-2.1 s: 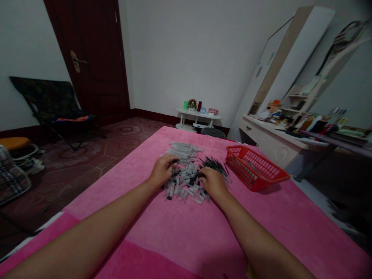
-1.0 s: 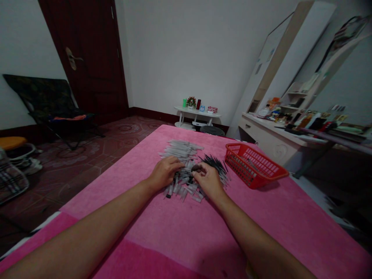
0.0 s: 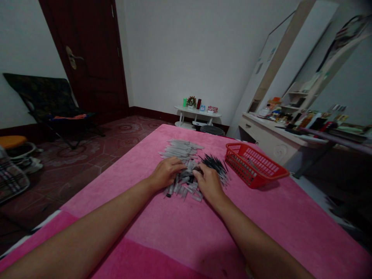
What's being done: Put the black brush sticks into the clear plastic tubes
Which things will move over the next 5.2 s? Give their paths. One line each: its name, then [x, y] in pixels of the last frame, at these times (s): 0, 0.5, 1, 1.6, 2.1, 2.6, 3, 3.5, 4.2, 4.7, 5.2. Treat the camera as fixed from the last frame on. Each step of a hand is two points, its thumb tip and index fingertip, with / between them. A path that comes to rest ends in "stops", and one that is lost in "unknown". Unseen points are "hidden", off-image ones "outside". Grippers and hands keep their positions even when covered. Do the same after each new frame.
clear plastic pen tube: [183, 169] [182, 169] [182, 169] [182, 169] [183, 169] [183, 170] [177, 162] [178, 157] [178, 159] [181, 160] [183, 162]
left hand: [179, 171]/[188, 169] [181, 170]/[188, 168] [182, 170]/[188, 168] [183, 170]/[188, 169] [183, 171]/[189, 169] [181, 171]/[188, 170] [177, 161]/[181, 159] [177, 153]/[171, 146] [176, 154]/[172, 153] [179, 158]/[175, 157] [181, 160]/[174, 160]
right hand: [194, 172]/[193, 173] [192, 170]/[194, 175] [193, 171]/[194, 172] [192, 171]/[194, 172] [193, 170]/[195, 175] [194, 168]/[197, 179] [187, 180]/[183, 175] [194, 172]/[191, 166] [195, 172]/[192, 168] [200, 168]/[196, 166] [201, 168]/[197, 166]

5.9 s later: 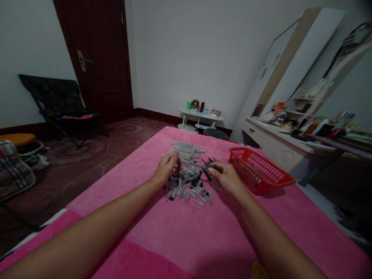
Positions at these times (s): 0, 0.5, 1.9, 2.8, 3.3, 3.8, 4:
left hand: [179, 153]/[181, 163] [177, 152]/[171, 167] [172, 163]/[171, 164] [173, 159]/[177, 160] [172, 162]/[177, 161] [174, 165]/[178, 164] [174, 165]/[178, 163]
right hand: [208, 169]/[206, 171] [204, 174]/[205, 178] [214, 174]/[213, 174] [210, 183]/[215, 182] [211, 183]/[214, 183] [215, 184]/[214, 185] [217, 181]/[217, 183]

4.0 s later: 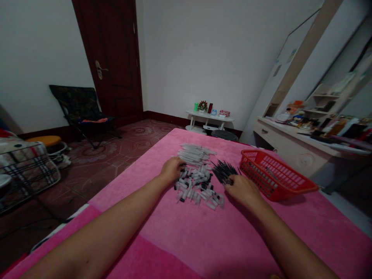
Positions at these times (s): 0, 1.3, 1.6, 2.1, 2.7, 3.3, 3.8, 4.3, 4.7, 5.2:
clear plastic pen tube: [187, 164] [191, 164] [192, 164] [194, 164] [189, 165] [194, 168] [201, 171] [201, 169] [202, 170] [203, 172]
thin black stick: [224, 182] [213, 175] [217, 175] [215, 170] hidden hidden hidden hidden hidden hidden
left hand: [184, 167]/[188, 165] [182, 165]/[187, 162] [183, 167]/[189, 165] [185, 167]/[193, 165] [183, 163]/[189, 160] [189, 167]/[196, 166] [195, 171]/[202, 170] [195, 170]/[202, 170] stops
right hand: [228, 185]/[229, 186] [224, 182]/[218, 178] [228, 180]/[222, 177] [227, 178]/[220, 176] [217, 188]/[209, 184] [219, 187]/[214, 185] [215, 179]/[216, 177] [223, 175]/[221, 172] [217, 176]/[219, 175] [218, 177]/[215, 175]

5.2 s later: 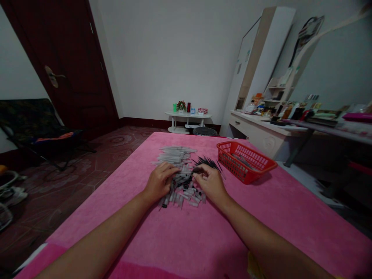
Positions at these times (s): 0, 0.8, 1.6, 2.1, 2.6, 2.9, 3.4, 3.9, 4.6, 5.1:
left hand: [174, 175]/[182, 171] [175, 179]/[186, 175] [173, 181]/[181, 179] stops
right hand: [195, 175]/[192, 173] [197, 175]/[197, 178] [192, 178]/[192, 178] [193, 173]/[194, 185] [193, 178]/[192, 175] [194, 172]/[196, 184] [192, 173]/[194, 182] [193, 175]/[193, 178] [193, 173]/[195, 182] [192, 176]/[194, 178]

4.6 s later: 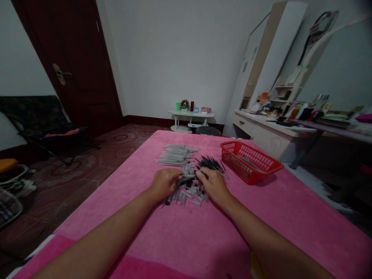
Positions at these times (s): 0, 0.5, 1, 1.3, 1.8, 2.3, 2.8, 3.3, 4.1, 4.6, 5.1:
clear plastic pen tube: [185, 175] [185, 175] [184, 174] [165, 160] [167, 162] [171, 164] [173, 165] [177, 165] [183, 172] [187, 165] [238, 155]
clear pen cap: hidden hidden hidden [201, 194] [196, 185] [194, 179] [194, 179] [198, 171] [206, 180] [204, 173] hidden
left hand: [179, 178]/[184, 177] [179, 177]/[185, 176] [179, 176]/[183, 174] [168, 159]/[166, 158] [172, 160]/[169, 159] [176, 161]/[174, 161] [178, 162]/[174, 162] [184, 164]/[177, 164] [190, 171]/[181, 169] [190, 168]/[185, 162] [166, 167]/[170, 164]
right hand: [197, 172]/[198, 181] [196, 175]/[197, 176] [196, 172]/[197, 180] [200, 194]/[202, 188] [199, 185]/[199, 186] [194, 179]/[194, 180] [195, 179]/[195, 181] [197, 172]/[194, 172] [197, 169]/[198, 179] [200, 162]/[201, 172] [249, 156]/[247, 158]

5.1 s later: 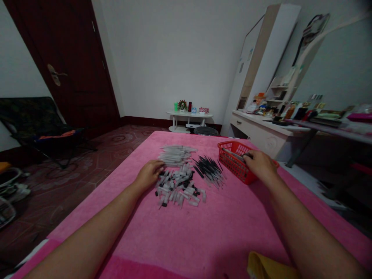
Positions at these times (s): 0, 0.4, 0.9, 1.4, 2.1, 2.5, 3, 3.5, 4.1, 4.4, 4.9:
clear plastic pen tube: hidden hidden [166, 166] [169, 164] [173, 165] [173, 167] [173, 165] [173, 166] [177, 168] [171, 166] [173, 168]
thin black stick: hidden hidden hidden hidden [193, 172] [200, 171] [200, 166] [198, 167] [193, 171] hidden hidden
left hand: [163, 168]/[167, 165] [163, 169]/[168, 169] [160, 171]/[167, 166] [159, 171]/[167, 165] [160, 169]/[166, 165] [158, 170]/[166, 165] [159, 171]/[167, 166] [160, 172]/[168, 166] [166, 173]/[175, 169] [164, 167]/[170, 164] [167, 169]/[173, 167]
right hand: [245, 156]/[244, 158] [243, 158]/[243, 159] [207, 174]/[208, 174] [207, 174]/[206, 174] [204, 177]/[200, 176] [209, 171]/[205, 170] [209, 167]/[206, 167] [208, 167]/[205, 167] [200, 172]/[197, 172] [195, 179]/[194, 175] [196, 192]/[195, 188]

